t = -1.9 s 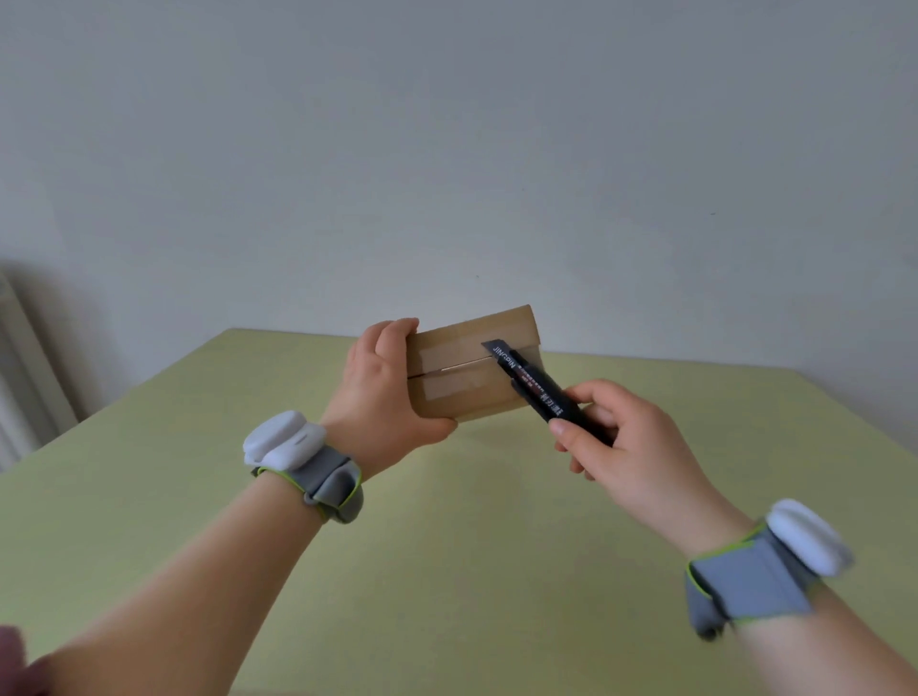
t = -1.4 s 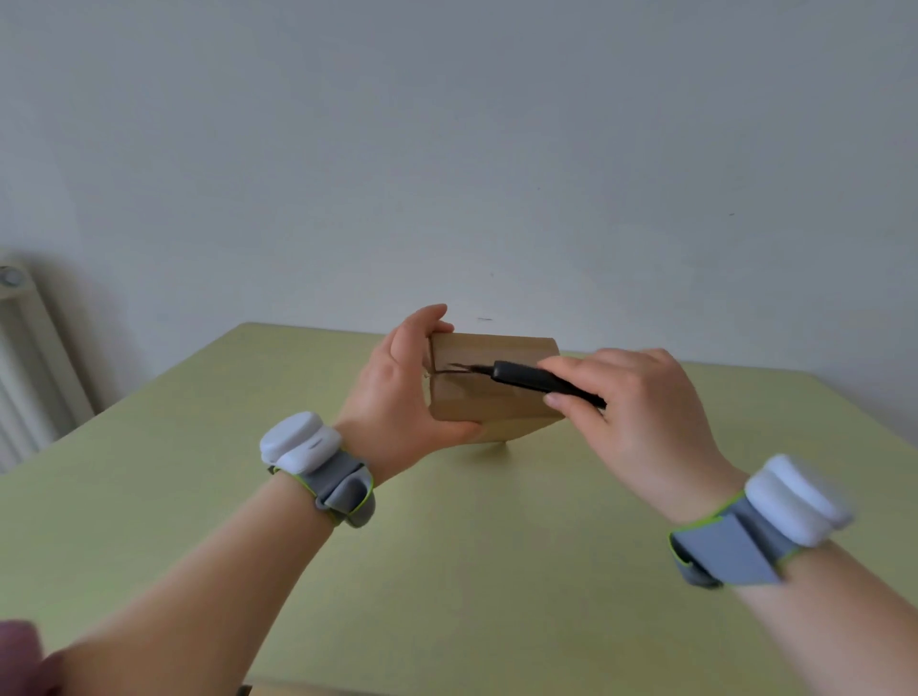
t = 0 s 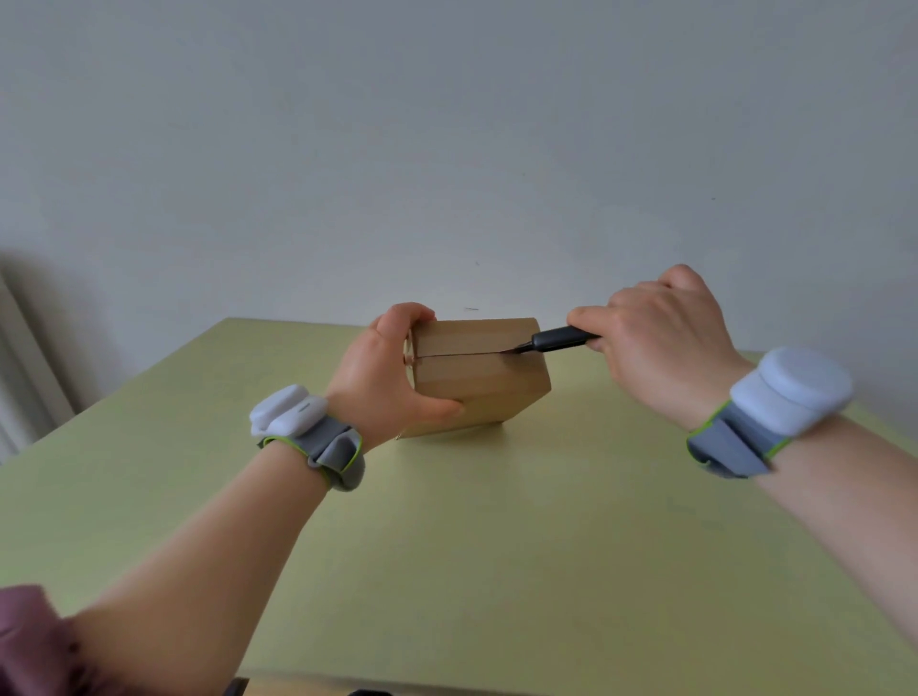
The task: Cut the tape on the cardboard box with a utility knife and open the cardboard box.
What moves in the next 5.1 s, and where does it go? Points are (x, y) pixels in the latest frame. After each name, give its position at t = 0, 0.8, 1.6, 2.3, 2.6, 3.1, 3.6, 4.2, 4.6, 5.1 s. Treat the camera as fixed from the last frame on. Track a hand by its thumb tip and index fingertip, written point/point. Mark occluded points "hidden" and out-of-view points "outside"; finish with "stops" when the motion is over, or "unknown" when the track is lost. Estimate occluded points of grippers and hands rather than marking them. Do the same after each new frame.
brown cardboard box: (470, 373) (442, 363) (465, 367) (481, 372) (491, 379) (500, 397) (504, 391) (507, 402) (510, 408) (503, 405)
black utility knife: (581, 336) (643, 343) (607, 415) (605, 451) (609, 459) (605, 422) stops
left hand: (465, 407)/(435, 318) (425, 395)/(406, 312) (453, 398)/(437, 309) (460, 414)/(450, 322) (463, 422)/(463, 333) (484, 432)/(477, 344) (488, 382)/(426, 303) (478, 390)/(441, 328) (443, 386)/(446, 351) (452, 399)/(462, 365)
right hand: (601, 320)/(585, 327) (650, 340)/(642, 334) (633, 429)/(601, 423) (615, 445)/(610, 429) (599, 415)/(601, 414) (548, 385)/(545, 346) (563, 339)/(594, 384) (512, 398)/(569, 361) (575, 388)/(572, 366) (604, 451)/(594, 429)

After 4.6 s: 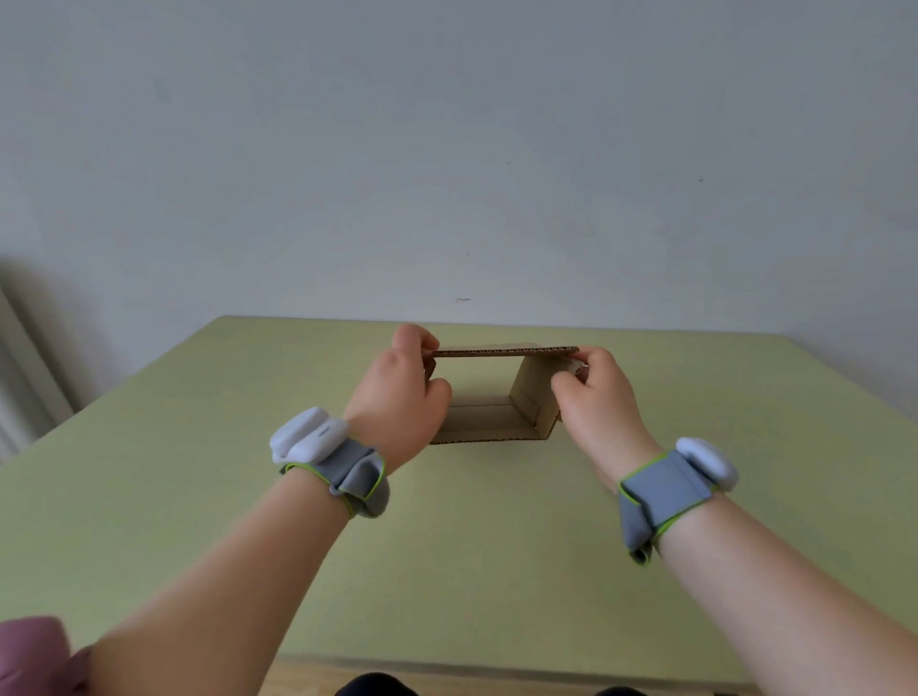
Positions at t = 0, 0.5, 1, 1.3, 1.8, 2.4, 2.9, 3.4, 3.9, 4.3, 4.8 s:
brown cardboard box: (498, 395) (490, 392) (511, 399) (492, 403) (481, 418) (481, 411) (485, 405) (486, 402) (485, 412) (459, 411) (327, 412)
left hand: (430, 375)/(433, 341) (440, 387)/(450, 354) (473, 411)/(486, 375) (460, 434)/(481, 397) (480, 404)/(472, 394) (487, 404)/(466, 368) (491, 401)/(470, 365) (484, 403)/(438, 373) (478, 421)/(429, 378) (443, 445)/(397, 382) (231, 484)/(174, 419)
right hand: (561, 372)/(558, 352) (592, 434)/(583, 413) (607, 420)/(582, 401) (542, 389)/(538, 363) (498, 429)/(497, 396) (498, 414)/(499, 385) (500, 407)/(503, 380) (499, 407)/(503, 378) (498, 426)/(502, 394) (468, 450)/(501, 390) (377, 439)/(413, 398)

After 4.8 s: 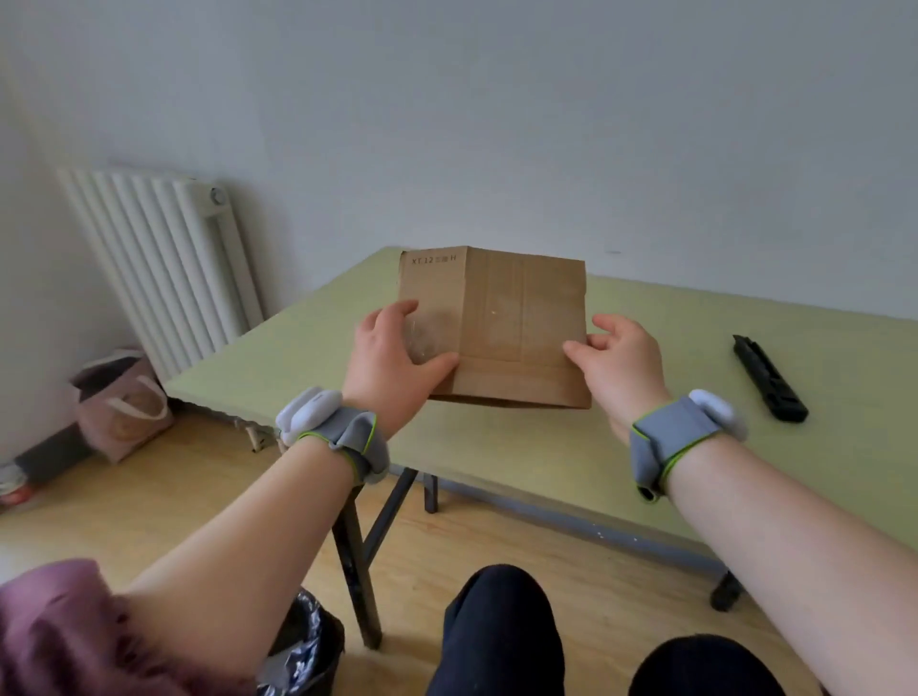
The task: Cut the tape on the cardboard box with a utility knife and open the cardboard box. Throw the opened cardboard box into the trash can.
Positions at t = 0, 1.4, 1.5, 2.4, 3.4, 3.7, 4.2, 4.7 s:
brown cardboard box: (495, 327) (236, 539) (239, 550) (253, 673) (253, 673) (253, 673) hidden hidden
left hand: (454, 350)/(414, 295) (206, 545)/(189, 546) (203, 546)/(172, 544) (217, 560)/(192, 549) (326, 413)/(344, 397) (431, 369)/(456, 360) (621, 340)/(645, 340) (688, 333)/(705, 323)
right hand: (561, 344)/(592, 318) (225, 540)/(217, 510) (234, 544)/(220, 513) (246, 551)/(232, 547) (347, 428)/(327, 418) (452, 378)/(431, 365) (639, 346)/(622, 332) (716, 377)/(718, 352)

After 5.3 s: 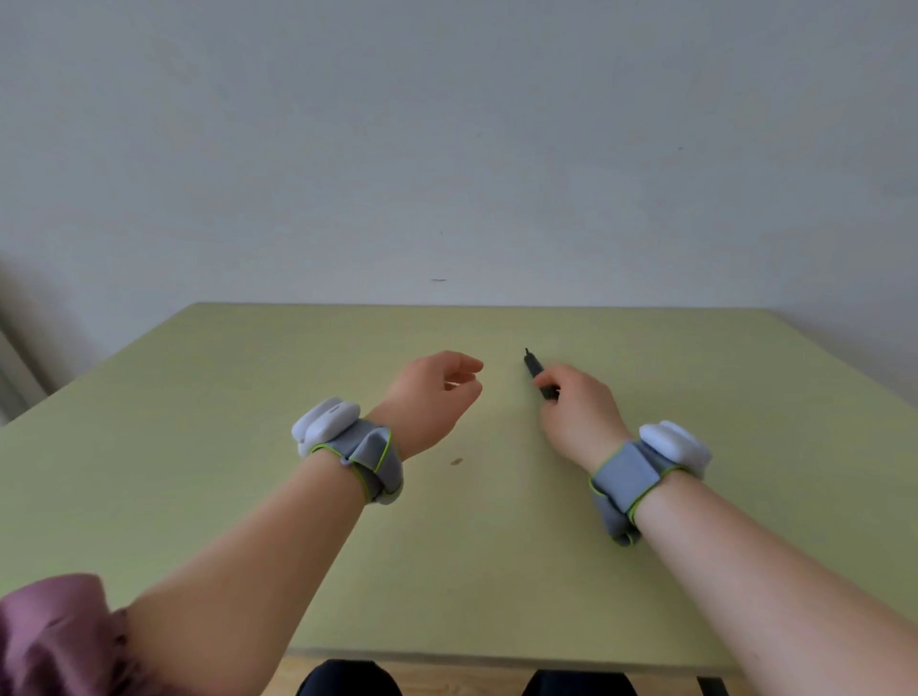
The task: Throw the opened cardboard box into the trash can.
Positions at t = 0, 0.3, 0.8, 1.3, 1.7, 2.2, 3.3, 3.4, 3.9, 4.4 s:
black utility knife: (545, 383) (509, 408) (488, 396) (472, 385) stops
tiny brown scrap: (456, 461) (456, 461) (456, 461) (456, 461) (454, 460) hidden hidden hidden (329, 467) outside
left hand: (476, 379)/(482, 362) (471, 398)/(488, 362) (458, 401)/(471, 364) (444, 401)/(457, 359) (440, 399)/(449, 363) (391, 424)/(396, 382) (393, 451)/(402, 416) (395, 450)/(404, 417) (331, 453)/(340, 444) outside
right hand: (559, 396)/(541, 375) (530, 390)/(506, 384) (500, 401)/(490, 390) (483, 406)/(470, 392) (447, 456)/(456, 450) (454, 449)/(464, 452) (453, 456)/(454, 457) (456, 456)/(455, 457) (335, 457)/(343, 437) (9, 565)/outside

